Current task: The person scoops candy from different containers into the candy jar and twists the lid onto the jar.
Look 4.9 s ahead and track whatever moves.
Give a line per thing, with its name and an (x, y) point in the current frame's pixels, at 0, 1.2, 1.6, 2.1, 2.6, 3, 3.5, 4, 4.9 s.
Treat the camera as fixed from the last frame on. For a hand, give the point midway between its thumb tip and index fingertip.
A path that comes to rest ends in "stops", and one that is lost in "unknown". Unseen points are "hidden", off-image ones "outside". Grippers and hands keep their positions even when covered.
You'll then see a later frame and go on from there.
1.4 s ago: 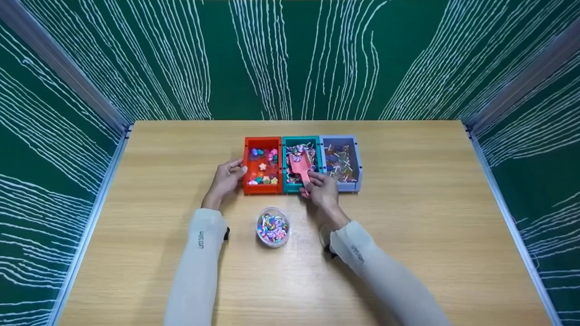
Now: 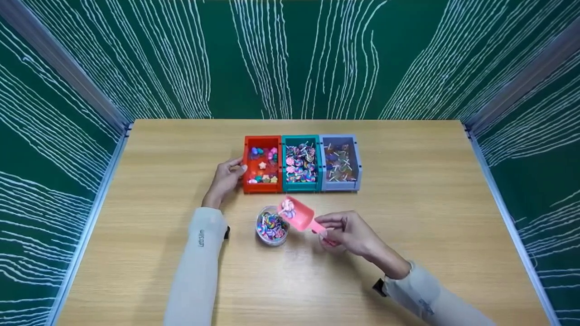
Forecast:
pink plastic scoop: (301, 216) (303, 210) (338, 186) (350, 182) (349, 183) (350, 182) (347, 178) (340, 176) (338, 175)
right hand: (332, 227) (328, 219) (364, 196) (371, 186) (371, 185) (372, 181) (366, 174) (358, 180) (355, 182)

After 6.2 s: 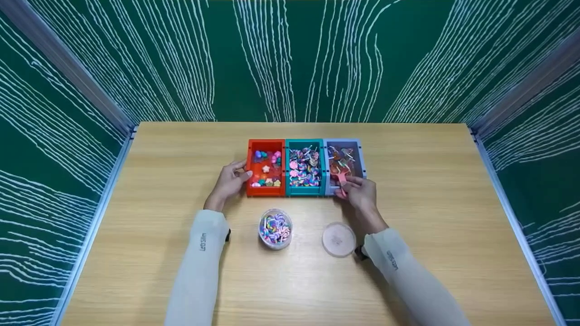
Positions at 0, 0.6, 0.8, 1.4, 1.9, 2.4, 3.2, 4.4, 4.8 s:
pink plastic scoop: (341, 177) (343, 177) (343, 176) (346, 175) (346, 175) (349, 175) (350, 180) (301, 229) (297, 229)
right hand: (356, 179) (359, 181) (360, 181) (363, 182) (364, 184) (369, 186) (373, 192) (332, 236) (327, 233)

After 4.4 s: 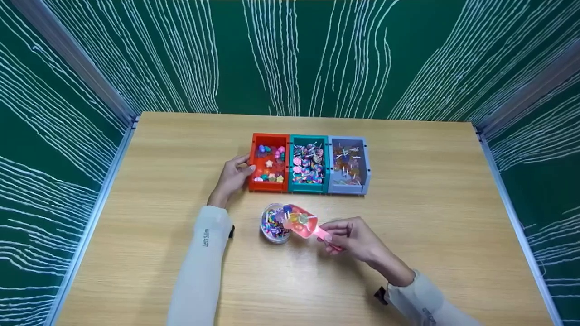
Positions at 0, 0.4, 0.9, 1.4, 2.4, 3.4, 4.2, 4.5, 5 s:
pink plastic scoop: (304, 224) (299, 223) (301, 220) (299, 218) (365, 175) (353, 173) (344, 175) stops
right hand: (334, 232) (330, 229) (324, 226) (324, 228) (387, 186) (374, 182) (359, 188) (358, 190) (363, 193)

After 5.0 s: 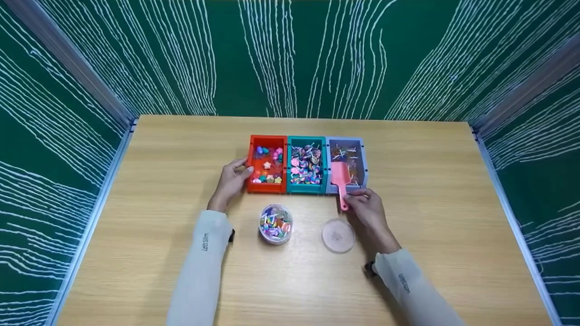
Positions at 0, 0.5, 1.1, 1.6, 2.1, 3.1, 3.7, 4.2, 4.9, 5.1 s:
clear round candy jar: (275, 224) (275, 224) (275, 224) (275, 224) (275, 224) (275, 223) (286, 228) (297, 229) (309, 230) (310, 230)
clear round jar lid: (338, 235) (338, 235) (338, 235) (338, 235) (338, 235) (335, 235) (334, 233) (329, 226) (313, 229) (313, 229)
left hand: (263, 160) (262, 159) (258, 167) (273, 194) (284, 220) (286, 222) (297, 227) (310, 228) (322, 226) (323, 227)
right hand: (361, 193) (369, 218) (346, 234) (343, 234) (343, 235) (340, 233) (340, 232) (335, 227) (324, 232) (324, 231)

